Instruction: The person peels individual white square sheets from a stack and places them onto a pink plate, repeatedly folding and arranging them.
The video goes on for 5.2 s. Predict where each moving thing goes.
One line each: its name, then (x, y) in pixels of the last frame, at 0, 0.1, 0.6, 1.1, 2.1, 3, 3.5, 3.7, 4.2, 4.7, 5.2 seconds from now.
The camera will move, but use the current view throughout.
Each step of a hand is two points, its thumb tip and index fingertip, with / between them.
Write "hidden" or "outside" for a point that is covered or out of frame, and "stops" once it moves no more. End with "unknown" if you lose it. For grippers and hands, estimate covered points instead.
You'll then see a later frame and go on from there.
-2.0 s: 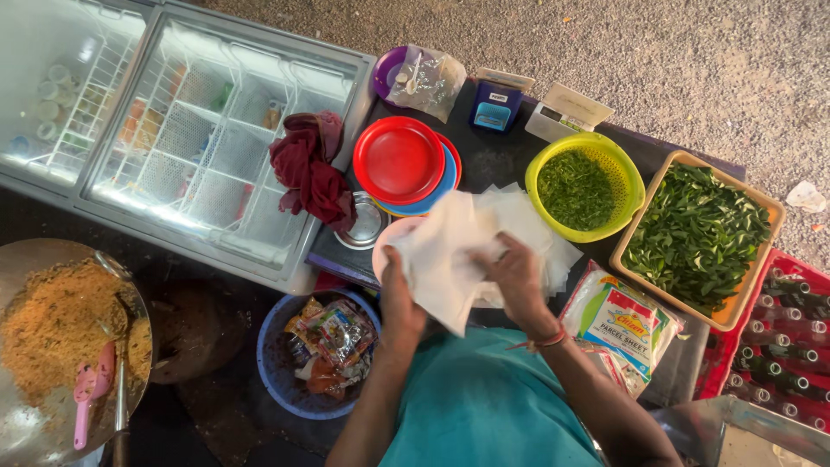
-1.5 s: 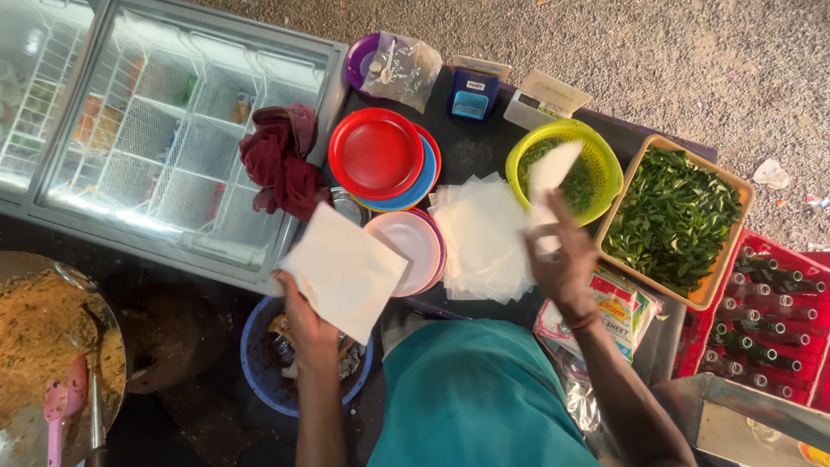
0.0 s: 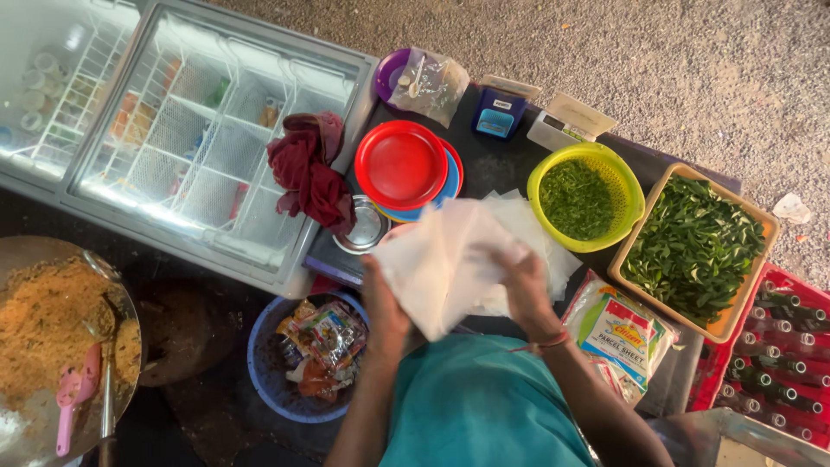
handful of white square sheets: (415, 275) (390, 260) (368, 263) (436, 265) (428, 271) (390, 270) (447, 279) (449, 280) (415, 271) (362, 273) (432, 270)
single white square sheet: (469, 246) (505, 256) (508, 247) (508, 247) hidden hidden hidden hidden hidden hidden hidden
single white square sheet: hidden hidden hidden hidden (460, 261) (509, 242) (509, 242) (509, 242) hidden hidden hidden
single white square sheet: hidden hidden hidden hidden hidden hidden hidden hidden (467, 252) (578, 217) (509, 238)
left hand: (365, 255)/(400, 237) (325, 257)/(364, 235) (303, 263)/(332, 237) (421, 254)/(437, 226) (398, 243)/(429, 236) (337, 259)/(363, 244) (426, 255)/(453, 251) (425, 252)/(450, 270) (382, 241)/(404, 234) (303, 259)/(335, 243) (406, 250)/(422, 238)
right hand: (503, 253)/(489, 241) (561, 236)/(540, 230) (474, 283)/(481, 277) (451, 273)/(447, 259) (471, 264)/(480, 262) (479, 267)/(482, 263) (447, 268)/(447, 263) (447, 266)/(449, 258) (485, 250)/(490, 246) (539, 254)/(550, 248) (473, 274)/(475, 255)

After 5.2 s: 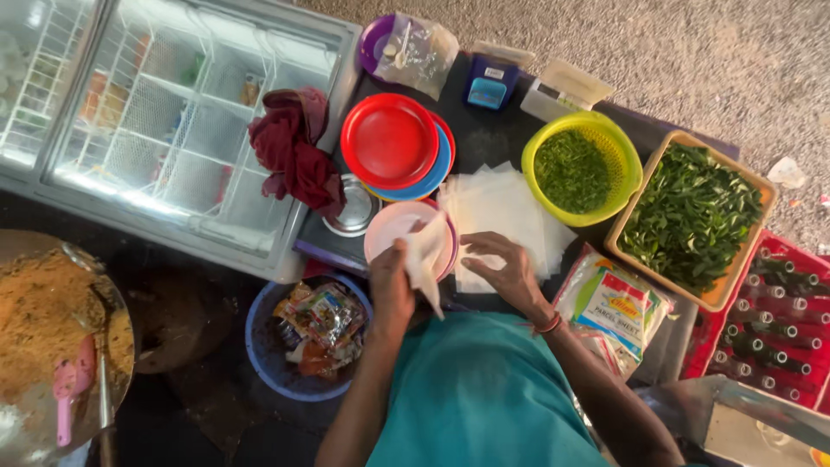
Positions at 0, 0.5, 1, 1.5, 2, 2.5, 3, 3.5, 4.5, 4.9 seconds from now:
handful of white square sheets: (425, 259) (453, 275) (438, 267) (435, 283) (373, 230) (406, 260) (384, 291) (391, 284) (448, 263) (471, 254)
single white square sheet: hidden hidden (470, 249) (480, 236) (598, 179) (496, 223) hidden hidden hidden hidden
single white square sheet: hidden hidden hidden hidden hidden hidden (591, 169) (512, 225) stops
left hand: (398, 241)/(414, 227) (443, 245)/(457, 251) (413, 239)/(431, 235) (439, 273)/(447, 278) (327, 254)/(366, 239) (347, 270)/(400, 264) (336, 258)/(379, 238) (332, 259)/(370, 230) (409, 250)/(439, 201) (400, 247)/(454, 243)
right hand: (467, 262)/(468, 243) (450, 265)/(456, 263) (474, 256)/(482, 260) (480, 257)/(491, 237) (606, 213)/(623, 199) (486, 252)/(502, 211) (561, 228)/(562, 203) (484, 251)/(487, 226) (455, 259)/(455, 252) (471, 236)/(469, 231)

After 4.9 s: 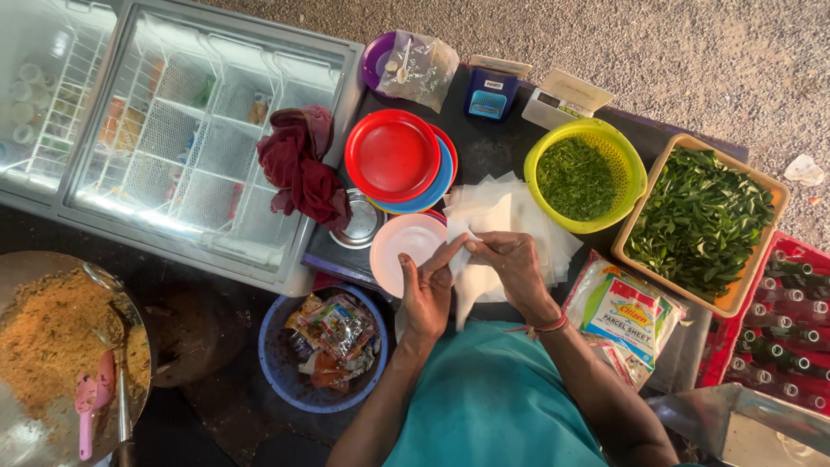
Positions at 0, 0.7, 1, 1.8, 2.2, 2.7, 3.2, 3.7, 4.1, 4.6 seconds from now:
handful of white square sheets: (469, 262) (465, 254) (422, 234) (448, 259) (420, 244) (405, 242) (446, 258) (441, 267) (451, 270) (462, 272)
single white square sheet: hidden hidden hidden hidden (531, 205) (502, 232) stops
left hand: (399, 257)/(452, 252) (405, 255)/(459, 240) (337, 260)/(388, 231) (398, 264)/(437, 243) (346, 260)/(378, 239) (333, 268)/(386, 236) (403, 264)/(440, 245) (394, 265)/(435, 248) (408, 268)/(443, 251) (397, 263)/(441, 254)
right hand: (469, 245)/(468, 239) (473, 256)/(494, 257) (569, 229)/(559, 221) (467, 259)/(465, 240) (596, 213)/(581, 206) (460, 275)/(472, 263) (443, 261)/(444, 255) (457, 249)/(457, 242) (458, 252)/(459, 247) (457, 255)/(471, 254)

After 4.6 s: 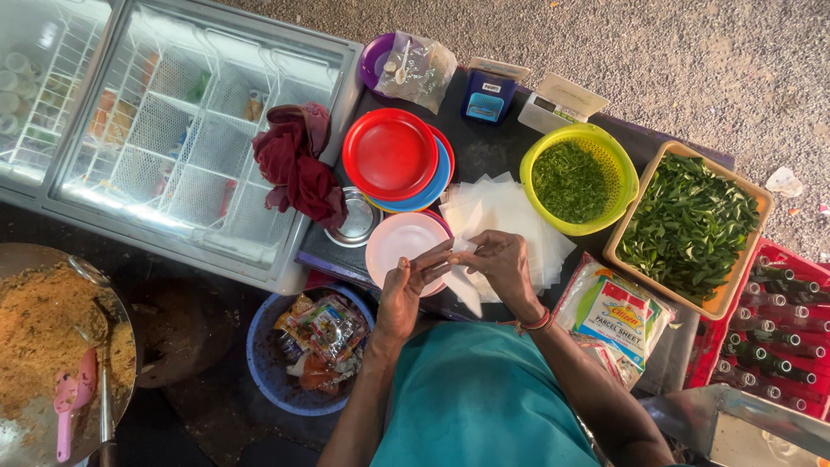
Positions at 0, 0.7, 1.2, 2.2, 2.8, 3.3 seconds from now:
handful of white square sheets: (462, 270) (466, 255) (377, 236) (494, 233) (515, 222) (515, 222)
left hand: (400, 258)/(443, 251) (427, 297)/(462, 263) (261, 291)/(321, 229) (474, 241)/(472, 217) (533, 283)/(534, 257) (526, 295)/(529, 270)
right hand: (458, 253)/(471, 252) (457, 271)/(491, 265) (577, 227)/(585, 223) (558, 219)/(540, 215) (596, 349)/(598, 343) (591, 346)/(599, 333)

